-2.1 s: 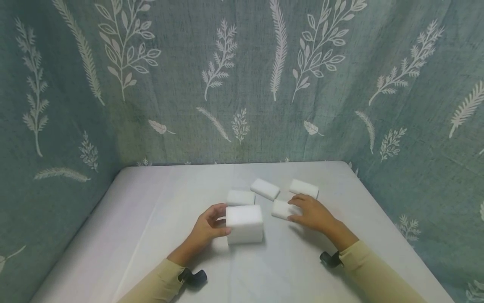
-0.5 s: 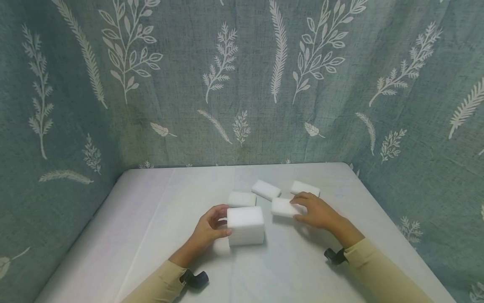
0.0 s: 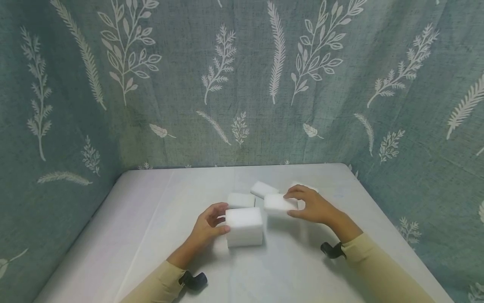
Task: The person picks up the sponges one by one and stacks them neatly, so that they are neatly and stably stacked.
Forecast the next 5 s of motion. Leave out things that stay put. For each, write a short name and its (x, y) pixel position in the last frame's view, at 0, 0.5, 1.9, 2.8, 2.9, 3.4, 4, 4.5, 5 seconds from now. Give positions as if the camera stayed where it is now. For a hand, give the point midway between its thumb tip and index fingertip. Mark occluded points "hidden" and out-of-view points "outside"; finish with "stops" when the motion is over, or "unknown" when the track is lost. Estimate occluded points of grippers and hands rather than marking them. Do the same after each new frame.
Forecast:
white rectangular sponge: (281, 204) (270, 200) (244, 213) stops
right hand: (279, 205) (269, 202) (244, 214) (244, 215) (243, 215) (251, 211) (283, 192) (292, 189) (296, 190)

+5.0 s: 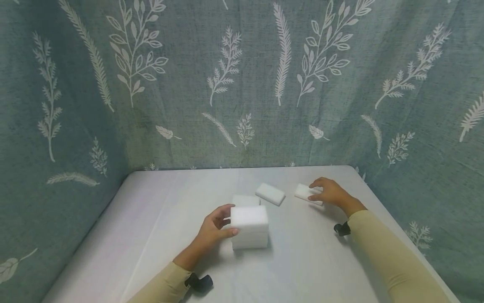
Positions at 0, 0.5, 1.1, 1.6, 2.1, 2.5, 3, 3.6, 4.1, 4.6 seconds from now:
white rectangular sponge: (307, 194) (306, 194) (308, 190) (303, 184) (295, 184) (288, 186) (280, 190) (266, 200) (254, 207) (251, 210)
right hand: (302, 192) (305, 194) (305, 190) (298, 185) (290, 186) (285, 188) (277, 194) (264, 203) (252, 209) (248, 211)

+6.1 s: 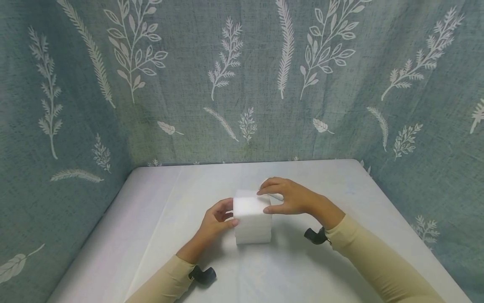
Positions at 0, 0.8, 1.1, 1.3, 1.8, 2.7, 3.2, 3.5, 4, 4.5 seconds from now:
white rectangular sponge: (270, 189) (270, 189) (270, 189) (270, 189) (271, 189) (275, 185) (275, 182) (274, 180) (268, 179) (262, 186)
right hand: (255, 202) (269, 187) (269, 188) (268, 187) (266, 190) (271, 186) (272, 182) (270, 183) (264, 182) (260, 188)

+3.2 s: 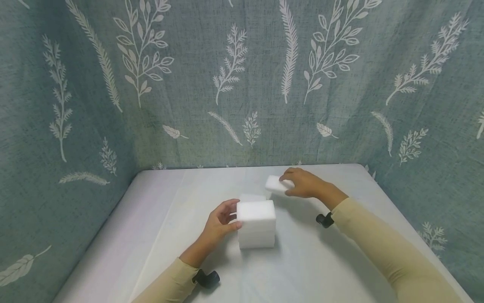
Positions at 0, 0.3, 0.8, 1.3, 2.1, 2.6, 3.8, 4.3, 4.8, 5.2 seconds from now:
white rectangular sponge: (279, 185) (277, 184) (271, 183) (266, 189) (258, 202) (256, 205) stops
right hand: (276, 186) (273, 186) (268, 186) (264, 191) (257, 203) (254, 207) (254, 202) (262, 184) (253, 197) (247, 203)

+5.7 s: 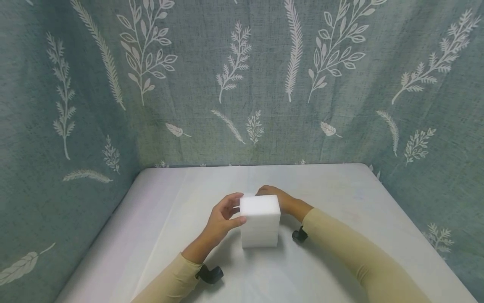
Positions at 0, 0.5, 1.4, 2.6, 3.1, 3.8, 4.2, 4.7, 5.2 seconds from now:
white rectangular sponge: hidden hidden (263, 186) (265, 185) (260, 196) (260, 201) stops
right hand: (249, 202) (254, 200) (260, 187) (262, 187) (258, 196) (258, 204) stops

